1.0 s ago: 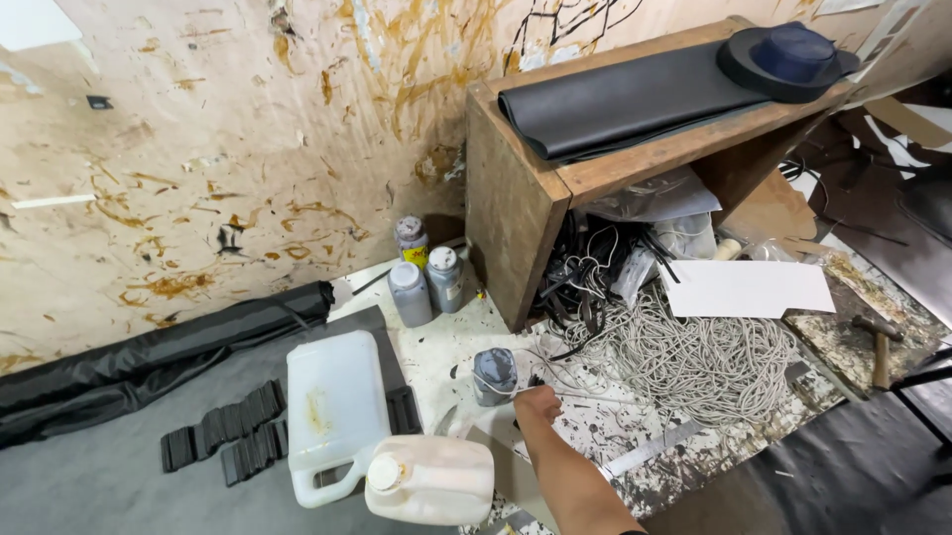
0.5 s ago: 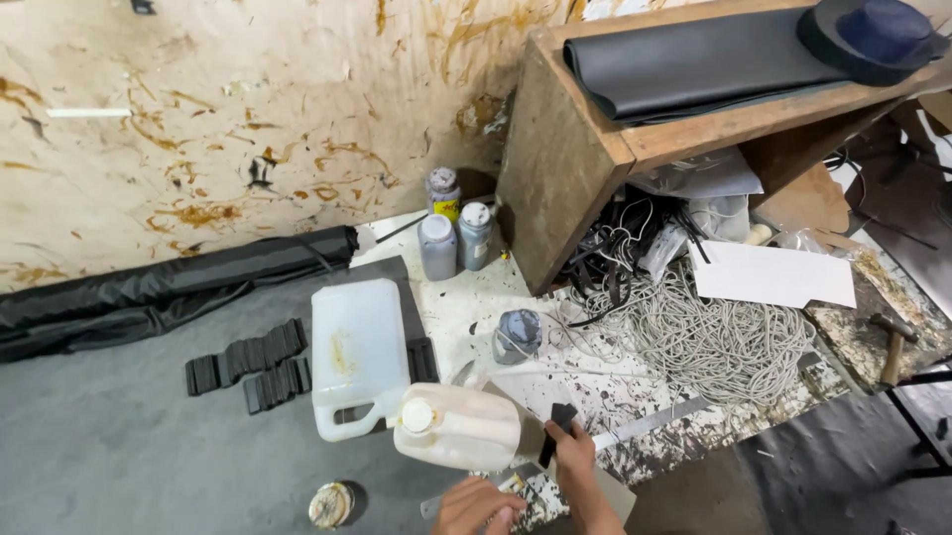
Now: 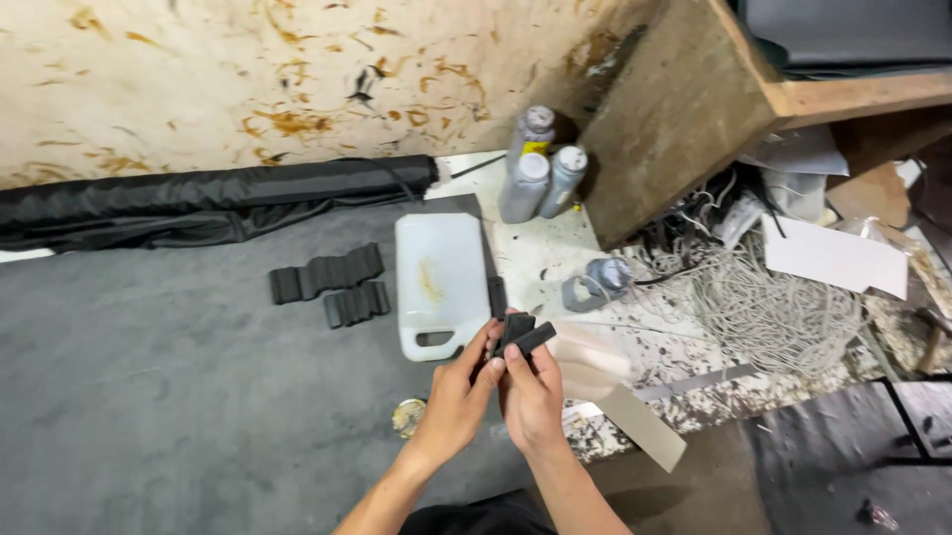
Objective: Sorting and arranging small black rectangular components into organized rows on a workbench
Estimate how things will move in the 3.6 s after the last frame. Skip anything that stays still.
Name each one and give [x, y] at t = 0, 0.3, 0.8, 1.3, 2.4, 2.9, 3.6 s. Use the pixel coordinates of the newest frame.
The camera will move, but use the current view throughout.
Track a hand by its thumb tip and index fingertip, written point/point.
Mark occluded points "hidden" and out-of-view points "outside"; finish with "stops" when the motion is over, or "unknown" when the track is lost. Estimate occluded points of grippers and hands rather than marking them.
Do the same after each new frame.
bunch of small black rectangular pieces: [521, 334] [353, 314] [228, 354] [295, 330] [277, 340] [316, 312] [315, 312]
left hand: [496, 361]/[495, 318] [302, 333]/[316, 314] [227, 354]/[242, 344] [294, 346]/[298, 341] [294, 329]/[302, 336] [327, 316]/[320, 316] [305, 324]/[306, 310]
right hand: [513, 349]/[511, 315] [358, 312]/[346, 300] [241, 390]/[240, 337] [293, 354]/[297, 339] [253, 368]/[284, 311] [304, 398]/[320, 370] [320, 339]/[325, 307]

